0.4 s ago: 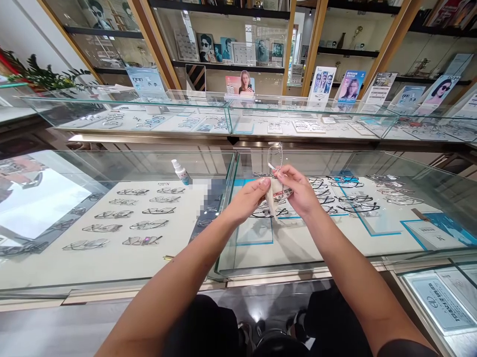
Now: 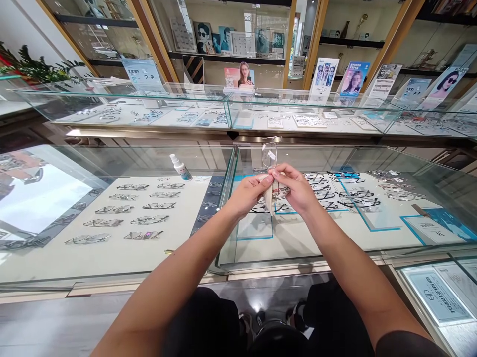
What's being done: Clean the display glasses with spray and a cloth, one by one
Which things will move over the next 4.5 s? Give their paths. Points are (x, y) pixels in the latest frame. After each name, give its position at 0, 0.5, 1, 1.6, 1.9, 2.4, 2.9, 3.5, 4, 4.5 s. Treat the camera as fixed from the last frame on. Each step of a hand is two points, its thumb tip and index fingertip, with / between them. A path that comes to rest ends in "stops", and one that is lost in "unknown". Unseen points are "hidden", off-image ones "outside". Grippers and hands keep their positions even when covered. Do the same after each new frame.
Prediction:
beige cleaning cloth: (270, 192) (269, 191) (273, 188) (271, 191) (276, 188) (272, 191) (269, 194) (255, 169) (230, 191) (212, 195)
thin metal-framed glasses: (270, 167) (270, 164) (272, 162) (275, 161) (277, 161) (277, 162) (277, 162) (291, 154) (288, 155) (266, 168)
left hand: (275, 177)/(274, 189) (281, 188)/(274, 189) (285, 197)/(279, 185) (274, 175)/(273, 185) (278, 187)/(279, 183) (272, 173)/(270, 187) (276, 175)/(268, 186) (248, 158)/(253, 165) (237, 172)/(226, 181) (271, 181)/(260, 148)
right hand: (272, 172)/(274, 176) (271, 173)/(273, 177) (275, 168)/(275, 172) (273, 169)/(273, 173) (278, 167)/(278, 170) (274, 168)/(275, 171) (272, 170)/(274, 173) (289, 158)/(292, 161) (290, 160)/(292, 164) (276, 171)/(280, 180)

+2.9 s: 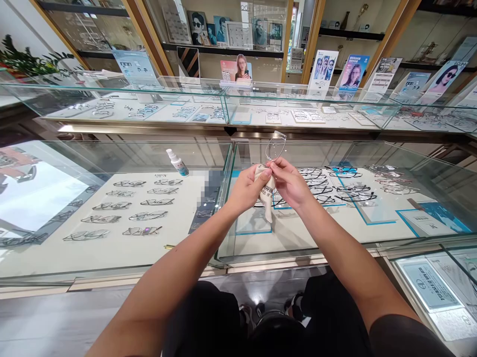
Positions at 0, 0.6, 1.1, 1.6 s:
beige cleaning cloth: (266, 188) (252, 164) (227, 186) (209, 190)
thin metal-framed glasses: (274, 157) (288, 148) (285, 149) (264, 163)
left hand: (273, 169)/(266, 180) (245, 152)/(250, 160) (235, 168)/(224, 176) (269, 175)/(257, 142)
right hand: (269, 164)/(271, 167) (286, 152)/(289, 156) (287, 155)/(289, 158) (273, 166)/(277, 174)

